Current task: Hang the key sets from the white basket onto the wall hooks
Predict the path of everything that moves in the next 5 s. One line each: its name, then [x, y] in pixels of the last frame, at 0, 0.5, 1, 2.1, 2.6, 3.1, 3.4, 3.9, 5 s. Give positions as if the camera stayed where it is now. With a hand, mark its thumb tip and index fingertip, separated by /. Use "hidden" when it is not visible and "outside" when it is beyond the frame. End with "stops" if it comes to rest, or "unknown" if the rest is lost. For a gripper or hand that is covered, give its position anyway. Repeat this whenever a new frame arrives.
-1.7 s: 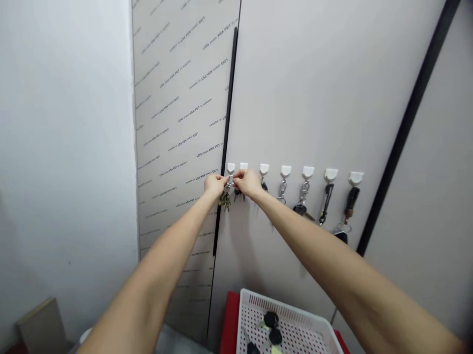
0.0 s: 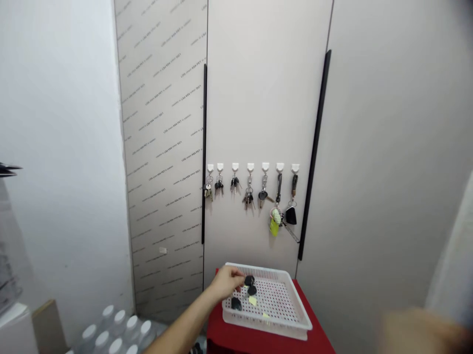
round black key set with silver chain clip: [263, 193] [263, 193] [263, 193] [263, 193] [263, 193] [265, 189] [266, 187] [268, 241] hidden
lanyard key set with neon green tag: [276, 216] [276, 216] [276, 216] [276, 216] [286, 196] [271, 186] [262, 231] [260, 296] [260, 296]
black fob with leather strap: [292, 202] [292, 202] [292, 202] [300, 190] [285, 265] [253, 280] hidden hidden hidden
left hand: [244, 280]/[247, 280] [253, 233]/[241, 209] [299, 211]/[267, 175] [275, 211]/[272, 207] [287, 174]/[287, 177] [276, 162]/[280, 160] [272, 206]/[274, 207] [239, 207]/[236, 202] [228, 226]/[226, 217]

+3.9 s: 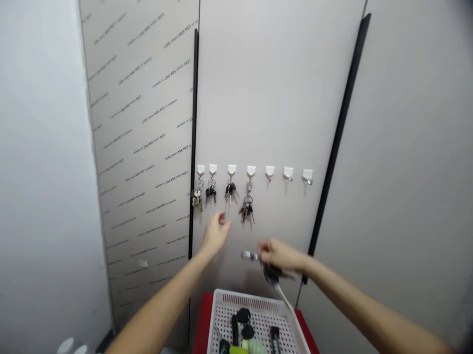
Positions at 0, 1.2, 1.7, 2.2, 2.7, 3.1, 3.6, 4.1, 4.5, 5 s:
brass key set with round charm: [197, 198] [197, 198] [192, 183] [224, 239] [224, 264] [234, 313] [232, 329] [230, 348] stops
small bunch of black-headed keys: [211, 192] [211, 192] [212, 183] [208, 190] [211, 180] [211, 170] [206, 187] hidden hidden hidden
left hand: [233, 225]/[229, 215] [217, 250]/[215, 235] [191, 178]/[190, 177] [216, 228]/[219, 225] [218, 250]/[219, 242] [239, 326]/[241, 315] [229, 348]/[243, 336] [245, 290]/[247, 300] [261, 211]/[268, 241] [265, 221]/[271, 251]
right hand: [263, 257]/[263, 260] [239, 257]/[237, 266] [216, 168]/[214, 174] [230, 193]/[227, 196] [214, 175]/[213, 178] [214, 165]/[214, 168] [213, 184]/[208, 186] [268, 295]/[279, 315] [304, 214]/[300, 242] [305, 225]/[304, 256]

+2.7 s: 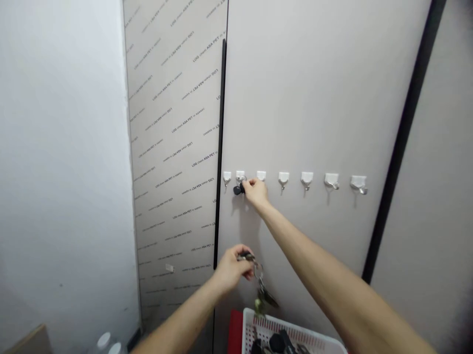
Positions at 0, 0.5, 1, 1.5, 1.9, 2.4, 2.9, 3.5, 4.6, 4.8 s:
brass key set with round charm: [260, 285] [272, 345] outside outside outside outside hidden hidden hidden hidden
small bunch of black-headed keys: [239, 188] [241, 177] [237, 196] hidden hidden hidden hidden hidden hidden hidden
left hand: [253, 267]/[253, 258] outside/[280, 349] outside [284, 318]/[288, 332] [303, 227]/[315, 264] [309, 238]/[321, 278] [282, 334]/[280, 336] outside outside outside
right hand: [243, 182]/[241, 186] [243, 172]/[243, 176] [245, 193]/[238, 194] [317, 331]/outside [364, 234]/[363, 270] [367, 249]/[369, 290] outside outside outside outside

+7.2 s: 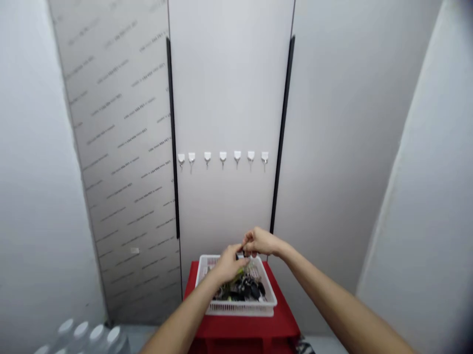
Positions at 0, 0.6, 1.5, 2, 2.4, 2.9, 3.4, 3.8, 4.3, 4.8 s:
lanyard key set with neon green tag: [242, 267] [250, 261] [271, 194] [267, 198] [262, 203] [259, 207] stops
left hand: [245, 258]/[247, 250] [255, 234]/[253, 234] unknown
right hand: [247, 249]/[243, 248] [247, 222]/[246, 222] [268, 161]/[269, 166] [263, 165]/[266, 170] [264, 173]/[266, 175] [248, 254]/[246, 252] [247, 276]/[244, 275] [250, 276]/[246, 276] [243, 285]/[241, 277] [247, 275]/[246, 281]

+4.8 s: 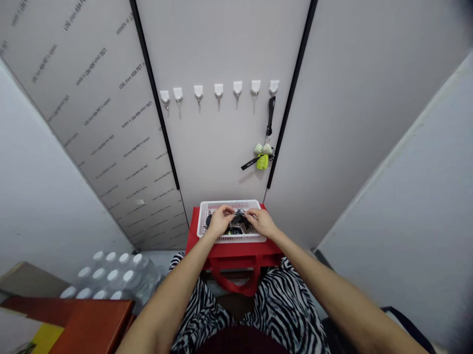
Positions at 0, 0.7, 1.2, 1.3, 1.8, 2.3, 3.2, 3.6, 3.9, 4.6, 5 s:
large key bunch with silver clasp: hidden hidden hidden hidden hidden [250, 224] [250, 224] [250, 224] [248, 224] [242, 225] [239, 221]
round black key set with silver chain clip: [239, 215] [230, 218] [237, 217] [235, 217] [232, 208] [254, 149] [251, 122] stops
left hand: [233, 217]/[234, 213] [228, 211]/[225, 204] [234, 211]/[234, 210] [233, 208]/[235, 210] [232, 203]/[231, 198] [249, 152]/[253, 153] [248, 140]/[246, 134] [229, 208]/[232, 203] [230, 219]/[232, 215] [232, 224]/[236, 223] [237, 225]/[236, 214]
right hand: [245, 216]/[245, 220] [237, 218]/[228, 212] [239, 215]/[237, 209] [240, 216]/[236, 210] [235, 211]/[232, 209] [252, 135]/[249, 143] [256, 109]/[255, 121] [240, 192]/[238, 195] [242, 218]/[241, 217] [246, 213]/[241, 207] [243, 206]/[243, 200]

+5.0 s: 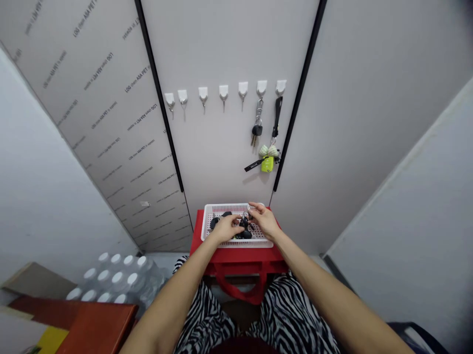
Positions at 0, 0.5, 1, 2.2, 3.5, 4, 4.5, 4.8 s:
large key bunch with silver clasp: [244, 226] [239, 219] [241, 217] [246, 217] [242, 124] [242, 130] stops
left hand: [242, 230]/[241, 219] [237, 219]/[240, 222] [241, 226]/[239, 215] [245, 209]/[245, 206] [239, 115]/[238, 113] [239, 139]/[239, 132] [232, 229]/[237, 223] [233, 233]/[239, 230]
right hand: [248, 211]/[248, 205] [246, 215]/[243, 209] [244, 217]/[244, 212] [247, 212]/[243, 215] [239, 102]/[237, 104] unknown

